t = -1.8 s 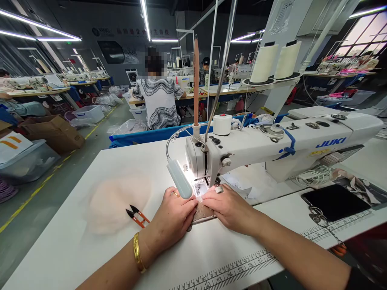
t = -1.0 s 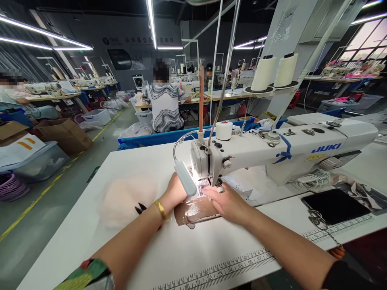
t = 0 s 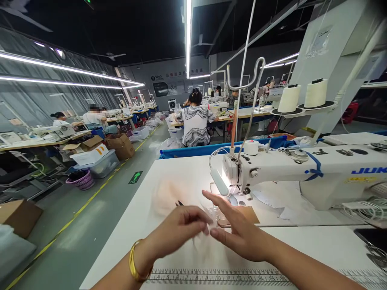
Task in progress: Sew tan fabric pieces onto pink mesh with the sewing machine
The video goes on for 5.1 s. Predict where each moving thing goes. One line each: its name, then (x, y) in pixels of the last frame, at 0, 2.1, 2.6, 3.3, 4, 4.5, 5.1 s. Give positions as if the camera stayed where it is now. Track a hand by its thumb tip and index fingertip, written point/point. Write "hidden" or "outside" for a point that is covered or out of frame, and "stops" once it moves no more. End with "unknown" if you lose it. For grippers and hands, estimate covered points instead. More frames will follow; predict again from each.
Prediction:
sheer pink mesh piece: hidden (256, 203) (243, 223) (238, 228) stops
left hand: (208, 226)/(212, 225) (228, 233)/(233, 225) (239, 213)/(238, 215) (241, 213)/(232, 213) (238, 206)/(235, 215) (237, 208)/(232, 211) (238, 208)/(234, 207)
right hand: (211, 231)/(205, 196) (257, 211)/(258, 216) (251, 229)/(251, 237) (243, 215)/(248, 215) (238, 210)/(244, 213) (238, 208)/(240, 212) (239, 207)/(239, 209)

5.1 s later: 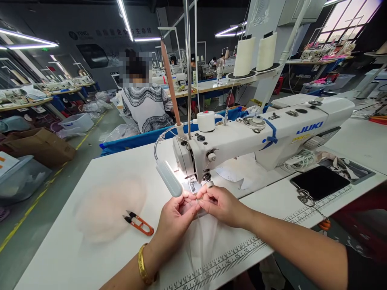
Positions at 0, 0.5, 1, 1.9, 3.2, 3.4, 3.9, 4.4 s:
sheer pink mesh piece: (200, 227) (201, 227) (201, 227) (200, 227) (201, 222) (202, 218) (203, 213) (199, 214)
left hand: (200, 204)/(196, 202) (201, 203)/(198, 199) (203, 204)/(203, 201) (200, 202)/(198, 209) (193, 205)/(199, 207) (194, 206)/(199, 201) (195, 205)/(198, 198) (194, 214)/(197, 208)
right hand: (200, 203)/(201, 204) (200, 203)/(202, 204) (201, 203)/(203, 205) (199, 204)/(201, 204) (203, 199)/(200, 203) (205, 196)/(201, 201) (204, 192)/(197, 193) (203, 222)/(204, 211)

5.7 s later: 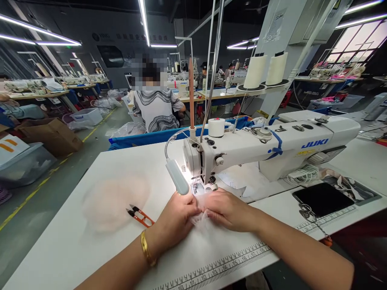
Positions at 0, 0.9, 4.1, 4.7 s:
sheer pink mesh piece: (201, 213) (200, 204) (197, 209) (201, 205)
left hand: (198, 209)/(201, 218) (193, 201)/(200, 206) (207, 235)/(192, 220) (198, 213)/(202, 212)
right hand: (206, 210)/(211, 217) (202, 225)/(200, 203) unknown

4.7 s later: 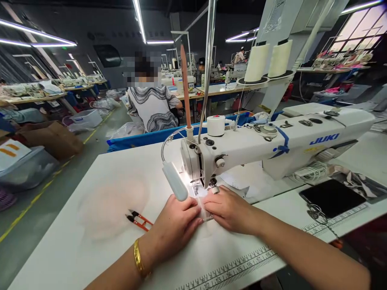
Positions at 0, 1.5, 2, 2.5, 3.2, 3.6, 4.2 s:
sheer pink mesh piece: (203, 209) (200, 203) (199, 201) (197, 193) (192, 212) (187, 215) (199, 217)
left hand: (199, 218)/(203, 216) (194, 209)/(196, 218) (191, 209)/(194, 221) (192, 200)/(198, 199) (190, 215)/(184, 228) (180, 200)/(175, 201) (188, 208)/(184, 218)
right hand: (214, 210)/(212, 215) (213, 207)/(206, 211) (213, 208)/(208, 213) (209, 197)/(201, 195) (202, 218)/(189, 219) (209, 231)/(202, 237) (213, 230)/(220, 235)

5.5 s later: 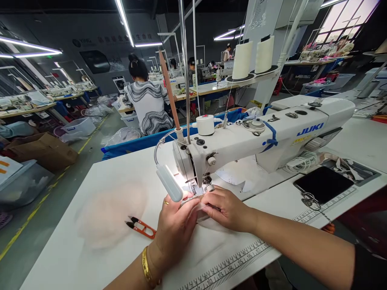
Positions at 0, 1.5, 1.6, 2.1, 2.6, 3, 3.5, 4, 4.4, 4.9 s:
sheer pink mesh piece: (204, 214) (204, 217) (204, 217) (207, 229) (211, 229) (208, 228) (207, 223) (207, 221) (207, 220) (206, 218)
left hand: (193, 207)/(199, 199) (193, 207)/(198, 207) (194, 207)/(199, 206) (197, 216)/(204, 219) (196, 214)/(195, 218) (196, 213)/(201, 217) (194, 212)/(200, 206) (195, 210)/(199, 203) stops
right hand: (203, 206)/(207, 212) (204, 207)/(204, 207) (205, 206)/(205, 209) (210, 217)/(213, 225) (204, 203)/(208, 206) (206, 199)/(207, 204) (207, 201)/(198, 204) (205, 199)/(199, 202) (206, 197)/(199, 199) (208, 196)/(200, 199)

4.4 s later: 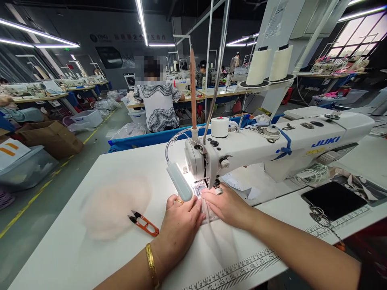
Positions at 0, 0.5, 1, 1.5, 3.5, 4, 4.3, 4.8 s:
sheer pink mesh piece: (210, 222) (209, 220) (205, 203) (203, 205) (199, 205) (201, 203) (203, 205) (201, 201)
left hand: (199, 210)/(203, 203) (200, 209)/(203, 202) (192, 210)/(203, 202) (198, 206)/(203, 212) (195, 200)/(194, 197) (200, 218)/(197, 223) (199, 217)/(198, 221) (198, 214)/(201, 219)
right hand: (210, 199)/(203, 201) (213, 198)/(204, 201) (211, 203)/(208, 208) (205, 219)/(211, 217) (206, 210)/(204, 205) (209, 211)/(201, 208) (212, 210)/(212, 216) (216, 207)/(210, 211)

